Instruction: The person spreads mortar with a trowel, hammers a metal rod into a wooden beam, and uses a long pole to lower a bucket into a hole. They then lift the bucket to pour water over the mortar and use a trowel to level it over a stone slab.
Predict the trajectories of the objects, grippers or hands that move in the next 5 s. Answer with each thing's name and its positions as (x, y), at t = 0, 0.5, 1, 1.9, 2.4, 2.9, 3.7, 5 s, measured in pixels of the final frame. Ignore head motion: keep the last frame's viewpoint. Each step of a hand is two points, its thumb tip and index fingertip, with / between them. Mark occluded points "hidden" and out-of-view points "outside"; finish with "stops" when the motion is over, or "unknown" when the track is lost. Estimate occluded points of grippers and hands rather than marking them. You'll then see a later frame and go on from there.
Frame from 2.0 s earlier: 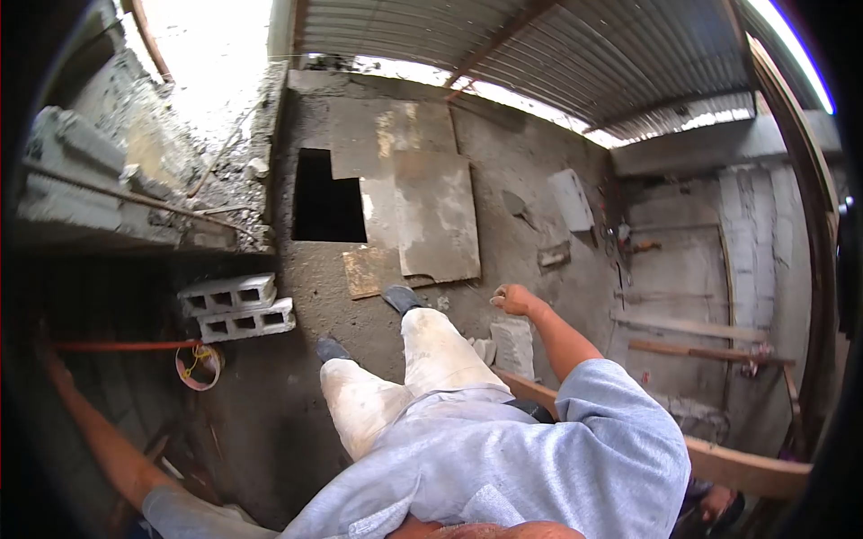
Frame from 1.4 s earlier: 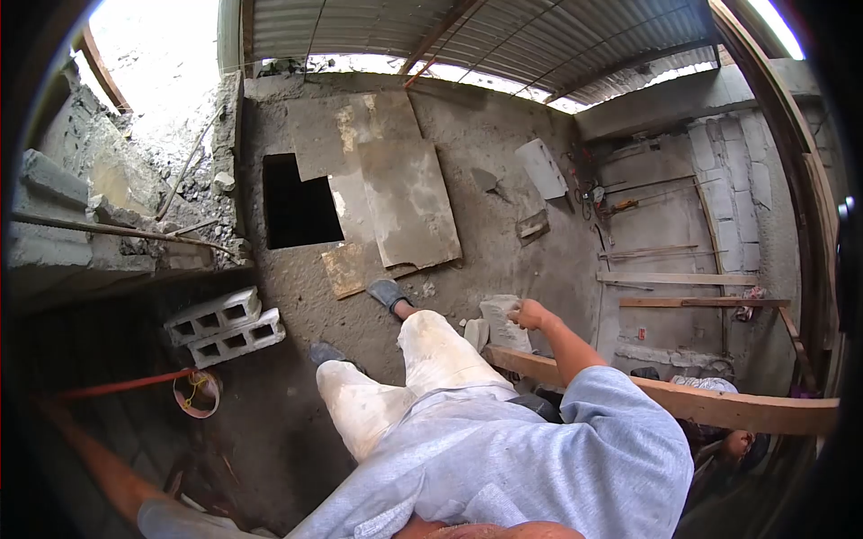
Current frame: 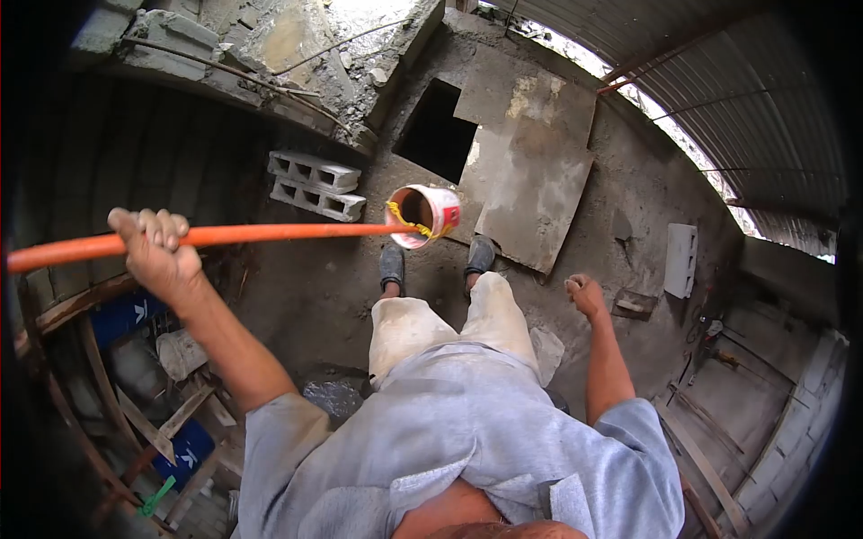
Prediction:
long orange pole: (229, 234) (217, 138) (235, 96) (532, 42) (532, 101) (471, 105) (450, 142) (485, 30)
white plastic bucket with yellow rope: (421, 216) (471, 186) (479, 194) (450, 135) (428, 147) (432, 135) hidden (437, 118)
left hand: (114, 213)/(140, 228) (256, 110)/(283, 134) (371, 90)/(387, 119) (541, 64)/(526, 69) (510, 135)/(498, 133) (478, 134)/(474, 134) (377, 201)/(369, 190) (499, 74)/(491, 77)
right hand: (568, 278)/(570, 277) (563, 322)/(562, 321) (569, 276)/(566, 279) (735, 155)/(727, 103) (577, 30)/(583, 40) (494, 50)/(502, 69) (455, 150)/(458, 154) outside

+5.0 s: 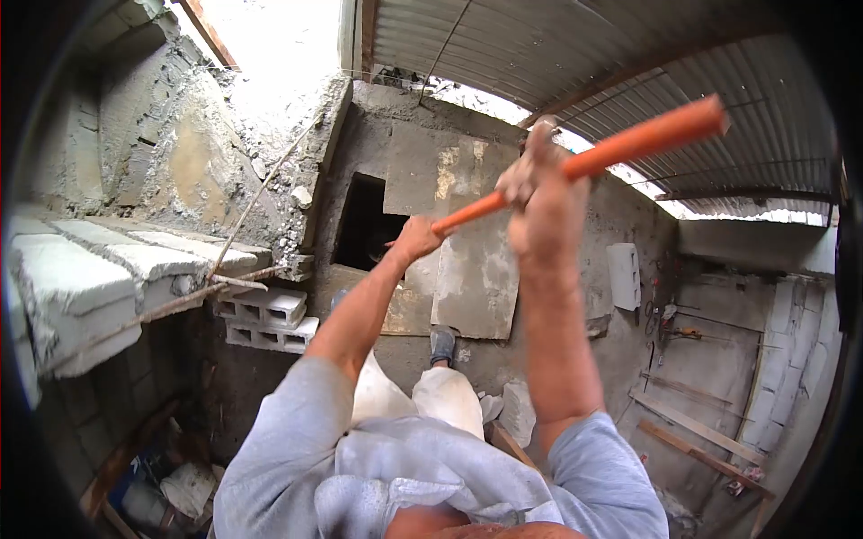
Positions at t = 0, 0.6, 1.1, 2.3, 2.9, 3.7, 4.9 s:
long orange pole: (452, 220) (494, 202) (650, 361) (680, 152) (765, 177) (759, 94) (738, 163)
white plastic bucket with yellow rope: (382, 252) (504, 329) (610, 418) (673, 261) (678, 198) (666, 134) (689, 183)
left hand: (454, 227)/(443, 224) (522, 182)/(506, 211) (836, 217)/(809, 286) (680, 207)/(641, 151) (784, 136)/(768, 146) unknown
right hand: (550, 123)/(543, 168) (663, 315)/(648, 306) (609, 355)/(597, 350) (707, 132)/(687, 142) (599, 212)/(596, 202) (551, 157)/(545, 154) (617, 203)/(609, 192)

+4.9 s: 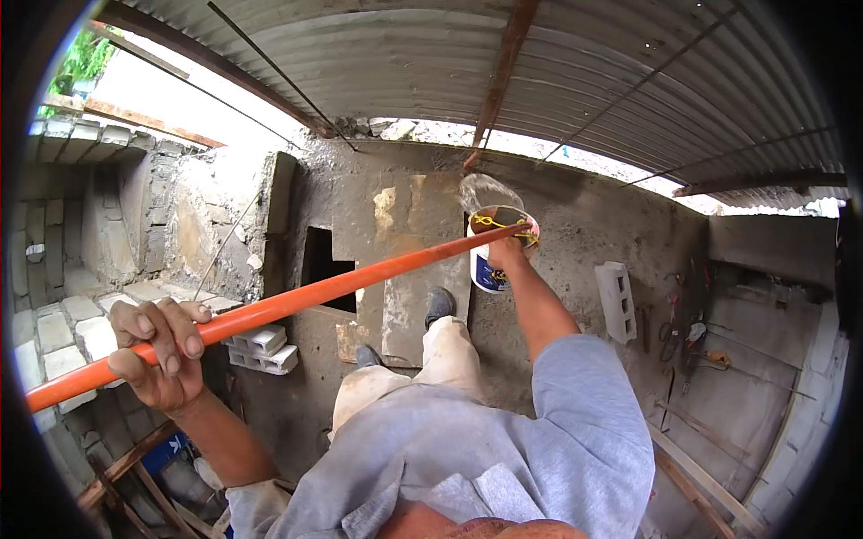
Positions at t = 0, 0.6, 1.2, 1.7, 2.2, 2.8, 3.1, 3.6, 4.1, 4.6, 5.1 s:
long orange pole: (317, 292) (364, 362) (474, 179) (512, 168) (596, 217) (644, 253) (651, 265) (715, 282) (790, 337) outside outside
white plastic bucket with yellow rope: (500, 248) (539, 311) (582, 273) (604, 286) (628, 262) (619, 291) (613, 316) (620, 287) (609, 254) (445, 353) (422, 411)
left hand: (115, 362)/(144, 327) (197, 367)/(230, 324) (298, 131)/(325, 131) (383, 88)/(401, 91) (511, 187)/(504, 175) (618, 200)/(605, 187) (635, 181)/(627, 171) (836, 247)/(813, 186) unknown
right hand: (495, 253)/(490, 237) (540, 318)/(542, 315) (594, 270)/(594, 252) (620, 277)/(621, 268) (649, 246)/(648, 234) (639, 297)/(639, 286) (630, 319)/(630, 309) (621, 309)/(618, 305) (624, 328)/(624, 326) (627, 311)/(628, 308) (584, 275)/(584, 272)

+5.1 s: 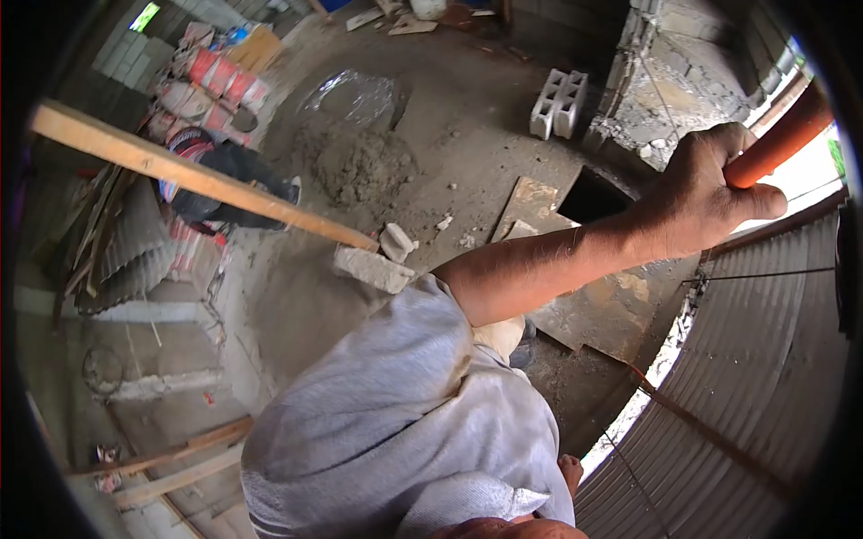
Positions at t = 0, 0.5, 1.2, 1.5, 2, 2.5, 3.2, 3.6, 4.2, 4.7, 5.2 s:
long orange pole: (762, 156) (634, 107) (398, 102) (369, 89) (403, 41) outside outside (581, 9) (578, 35) stops
white plastic bucket with yellow rope: (609, 269) (501, 210) (350, 103) (361, 80) (435, 1) outside (551, 12) (541, 65) stops
left hand: (781, 211)/(750, 179) (629, 104)/(615, 99) outside outside outside outside outside outside (536, 92)/(533, 93) (581, 199)/(582, 193) (494, 391)/(502, 387)
right hand: (567, 452)/(566, 452) (577, 429)/(576, 431) (561, 347)/(560, 350) (563, 334)/(563, 338) (561, 249)/(560, 255) (594, 168)/(593, 174) (506, 173)/(500, 180) (460, 160)/(457, 167) (401, 212)/(399, 213) (349, 225)/(350, 226) (327, 298)/(329, 297)

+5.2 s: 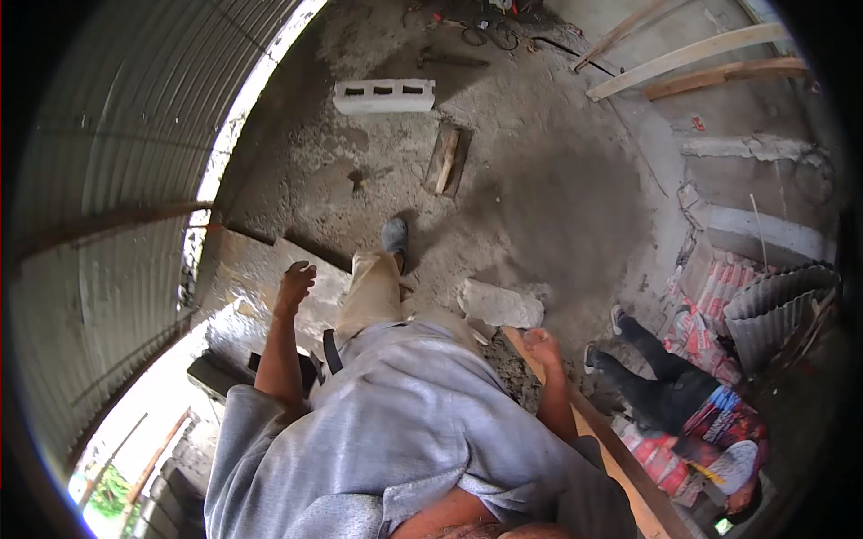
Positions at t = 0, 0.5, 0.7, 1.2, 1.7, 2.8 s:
left hand: (313, 264)/(310, 262) (339, 173)/(337, 173) (400, 201)/(401, 189) unknown
right hand: (526, 333)/(527, 328) (580, 280)/(577, 288) (633, 202)/(629, 202) (611, 40)/(607, 41) (592, 17)/(591, 23) outside

